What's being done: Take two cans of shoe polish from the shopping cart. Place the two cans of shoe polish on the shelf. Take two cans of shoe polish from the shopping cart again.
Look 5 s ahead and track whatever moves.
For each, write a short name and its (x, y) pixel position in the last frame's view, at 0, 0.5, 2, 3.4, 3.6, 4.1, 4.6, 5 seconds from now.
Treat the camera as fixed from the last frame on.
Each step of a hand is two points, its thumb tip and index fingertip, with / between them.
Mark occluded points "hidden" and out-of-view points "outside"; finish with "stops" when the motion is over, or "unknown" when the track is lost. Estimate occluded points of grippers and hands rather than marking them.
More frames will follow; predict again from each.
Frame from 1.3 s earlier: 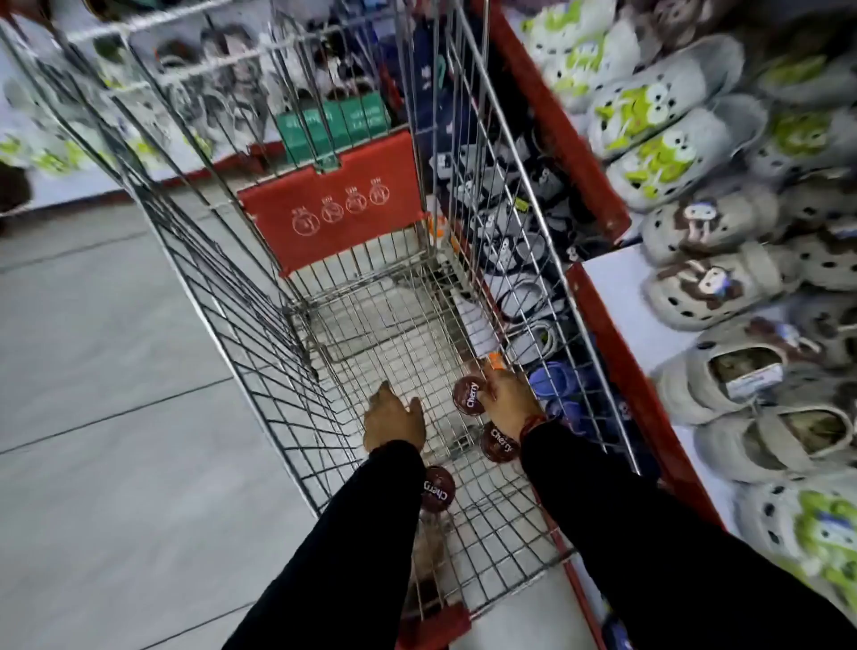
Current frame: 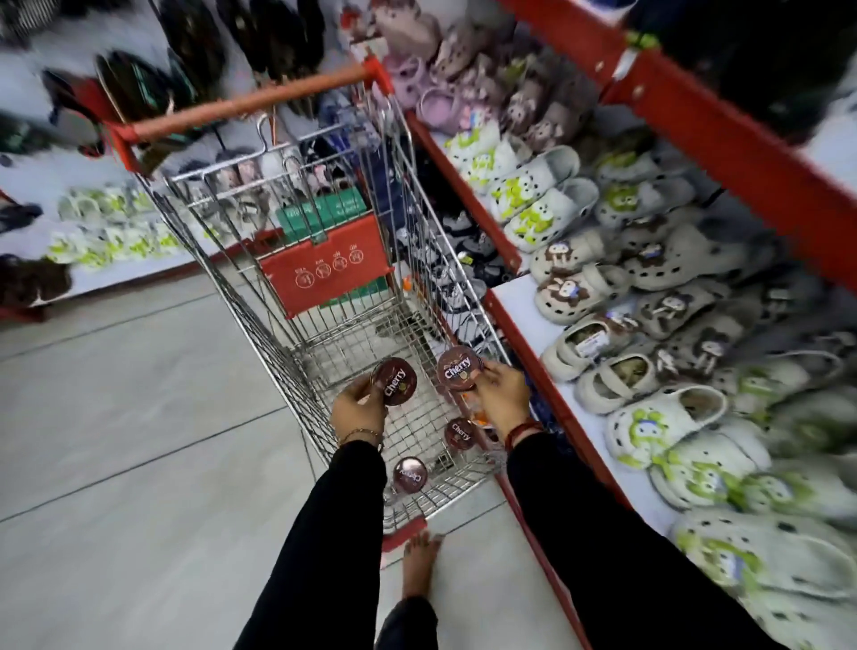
round maroon Cherry shoe polish tin: (394, 381) (646, 355) outside hidden hidden hidden hidden hidden
round maroon Cherry shoe polish tin: (459, 367) (713, 330) outside hidden hidden hidden hidden hidden
round maroon Cherry shoe polish tin: (410, 474) (410, 474) (410, 474) (410, 474) (410, 474) (415, 473) (408, 444) (407, 392)
round maroon Cherry shoe polish tin: (461, 433) (461, 433) (461, 433) (461, 433) (461, 433) (456, 433) (453, 425) (455, 371)
left hand: (384, 383)/(375, 383) (572, 329)/(555, 304) outside (392, 372)/(372, 370) (390, 426)/(379, 430) (410, 472)/(395, 465) (399, 439)/(392, 439) (398, 394)/(389, 391)
right hand: (477, 378)/(483, 366) (770, 375)/(769, 342) outside (458, 382)/(461, 352) (450, 411)/(455, 392) (451, 434)/(463, 414) (460, 415)/(466, 407) (475, 366)/(480, 354)

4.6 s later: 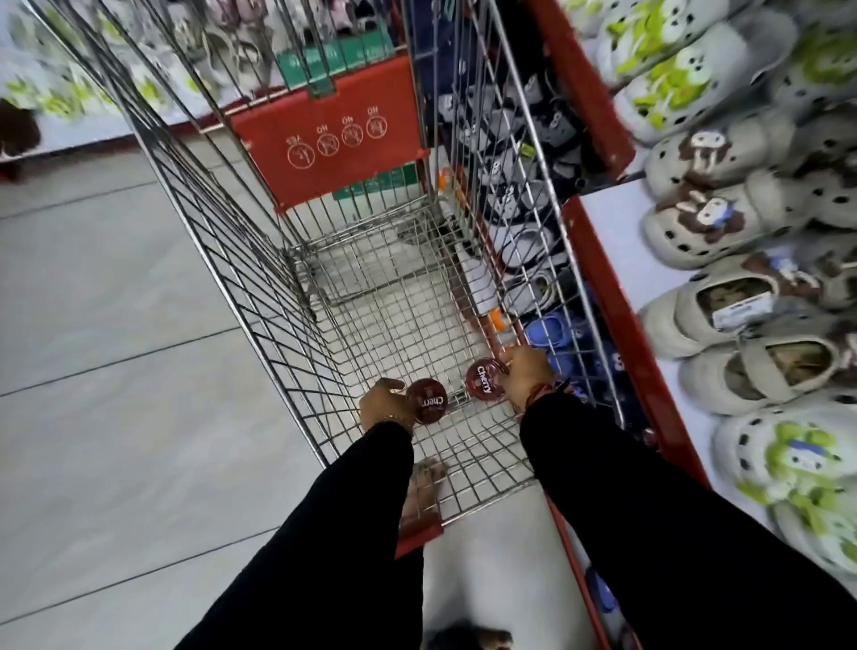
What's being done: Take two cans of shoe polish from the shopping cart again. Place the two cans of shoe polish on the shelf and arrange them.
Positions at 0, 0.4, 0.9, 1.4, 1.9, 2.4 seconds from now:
round maroon Cherry shoe polish tin: (426, 399) (436, 355) outside hidden hidden hidden
round maroon Cherry shoe polish tin: (486, 379) (512, 328) outside hidden hidden hidden
left hand: (416, 391)/(406, 388) (422, 354)/(408, 344) outside/(801, 259) unknown
right hand: (498, 371)/(507, 360) (547, 328)/(555, 306) outside unknown

